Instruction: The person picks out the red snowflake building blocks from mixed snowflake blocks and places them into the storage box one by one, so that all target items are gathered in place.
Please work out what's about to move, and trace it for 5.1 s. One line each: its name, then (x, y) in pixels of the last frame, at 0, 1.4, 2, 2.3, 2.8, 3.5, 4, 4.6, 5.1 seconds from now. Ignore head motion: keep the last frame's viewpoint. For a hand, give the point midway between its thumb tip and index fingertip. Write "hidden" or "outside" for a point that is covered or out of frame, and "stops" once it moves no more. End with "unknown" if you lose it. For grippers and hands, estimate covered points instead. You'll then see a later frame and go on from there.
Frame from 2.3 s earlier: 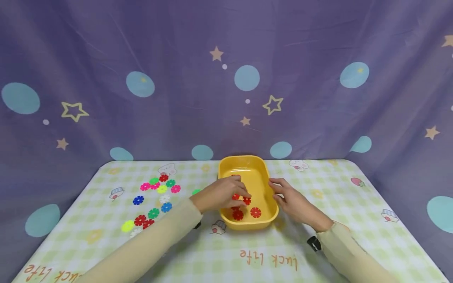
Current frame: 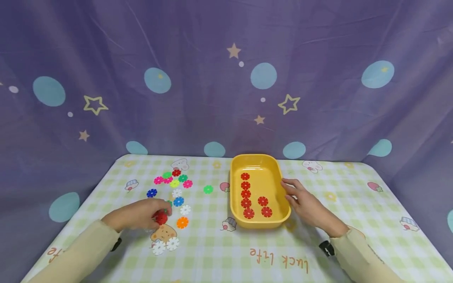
red snowflake block: (161, 218) (201, 202) (246, 191) (260, 189) stops
red snowflake block: (154, 212) (154, 212) (154, 212) (154, 212) (154, 212) (154, 212) (153, 211) (155, 213) (180, 202)
left hand: (160, 222) (198, 207) (243, 192) (256, 191) (250, 184) (147, 215) (149, 213) (153, 217) (178, 204)

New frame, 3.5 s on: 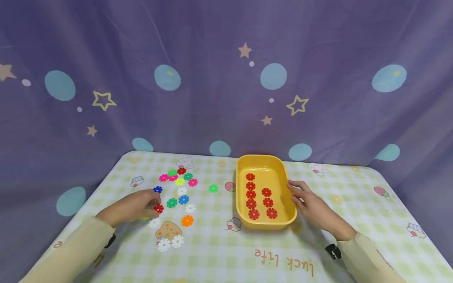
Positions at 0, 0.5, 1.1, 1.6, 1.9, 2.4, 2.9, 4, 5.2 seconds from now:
red snowflake block: (159, 208) (159, 209) (161, 210) (189, 199) (228, 186) (263, 179) (266, 183) stops
left hand: (154, 212) (156, 211) (159, 215) (186, 202) (224, 191) (259, 181) (260, 185) (178, 172) (178, 175)

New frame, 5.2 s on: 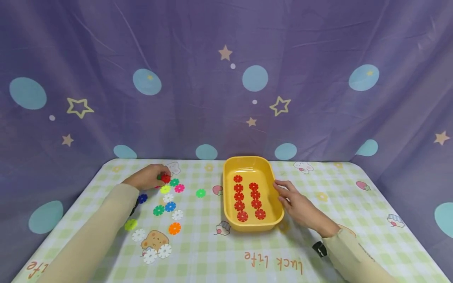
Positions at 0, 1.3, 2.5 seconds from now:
red snowflake block: (166, 178) (246, 178) (253, 181)
left hand: (164, 181) (242, 183) (245, 179)

